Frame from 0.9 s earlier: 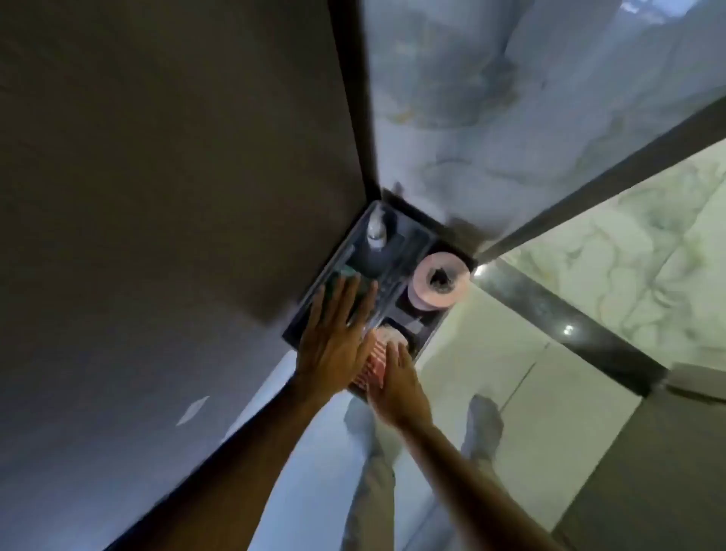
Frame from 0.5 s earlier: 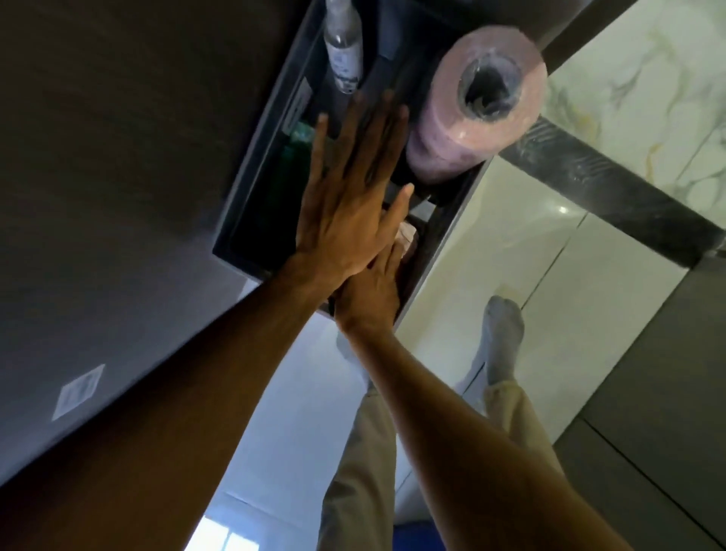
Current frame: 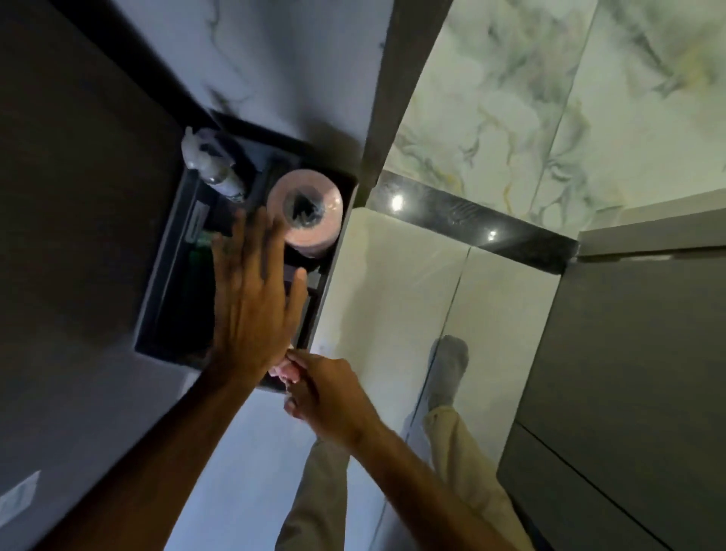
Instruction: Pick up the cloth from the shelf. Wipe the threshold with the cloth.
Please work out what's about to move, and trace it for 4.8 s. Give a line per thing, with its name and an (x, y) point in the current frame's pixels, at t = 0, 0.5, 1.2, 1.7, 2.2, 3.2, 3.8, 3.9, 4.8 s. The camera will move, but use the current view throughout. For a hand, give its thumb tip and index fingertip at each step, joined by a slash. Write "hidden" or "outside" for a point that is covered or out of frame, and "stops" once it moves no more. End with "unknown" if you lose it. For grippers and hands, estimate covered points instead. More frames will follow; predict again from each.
red and white checked cloth: (288, 373) (533, 288) (461, 202) (452, 205) (426, 215) (438, 227) (477, 244) (518, 239) (535, 249)
left hand: (300, 268)/(270, 215) (489, 292)/(472, 265) (411, 261)/(407, 238) (404, 248)/(393, 228) (395, 249)/(386, 228) (398, 253)/(391, 231) (432, 260)/(431, 237) (446, 257)/(445, 234) (456, 266)/(461, 241)
right hand: (283, 387)/(280, 362) (525, 307)/(521, 290) (442, 208)/(453, 192) (438, 214)/(450, 190) (420, 228)/(421, 205) (431, 240)/(438, 216) (468, 261)/(477, 234) (505, 249)/(521, 229) (519, 258)/(539, 239)

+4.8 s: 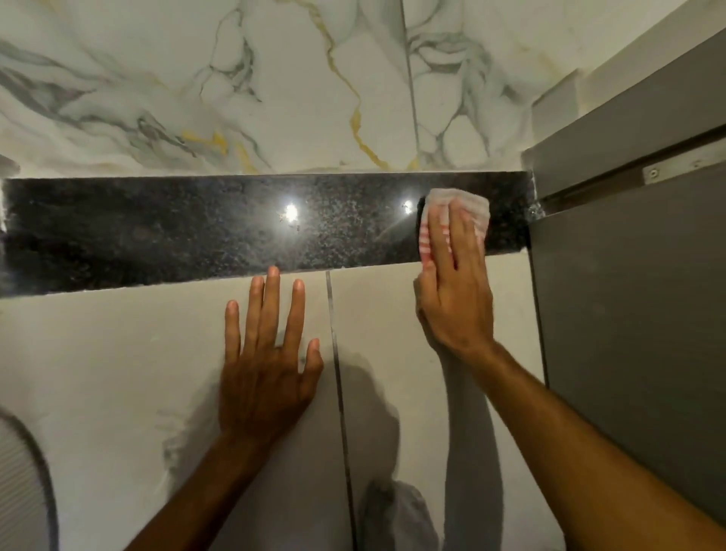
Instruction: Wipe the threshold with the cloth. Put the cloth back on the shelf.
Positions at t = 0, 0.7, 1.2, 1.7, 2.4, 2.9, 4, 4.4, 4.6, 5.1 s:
red and white checked cloth: (454, 227) (503, 264) (440, 263) (397, 266) (246, 198) (163, 216) (221, 220) (92, 272) (177, 371) hidden
left hand: (309, 339)/(290, 283) (317, 329)/(296, 271) (317, 332)/(291, 274) (296, 335)/(259, 286) (219, 356)/(175, 313) (145, 374)/(100, 333) (134, 381)/(84, 347) (155, 385)/(118, 354) (103, 452)/(81, 397) unknown
right hand: (431, 259)/(451, 206) (466, 291)/(507, 246) (408, 294)/(433, 241) (370, 302)/(385, 245) (208, 239)/(215, 171) (147, 263)/(130, 193) (202, 264)/(197, 200) (102, 328)/(71, 272) (164, 397)/(186, 350) unknown

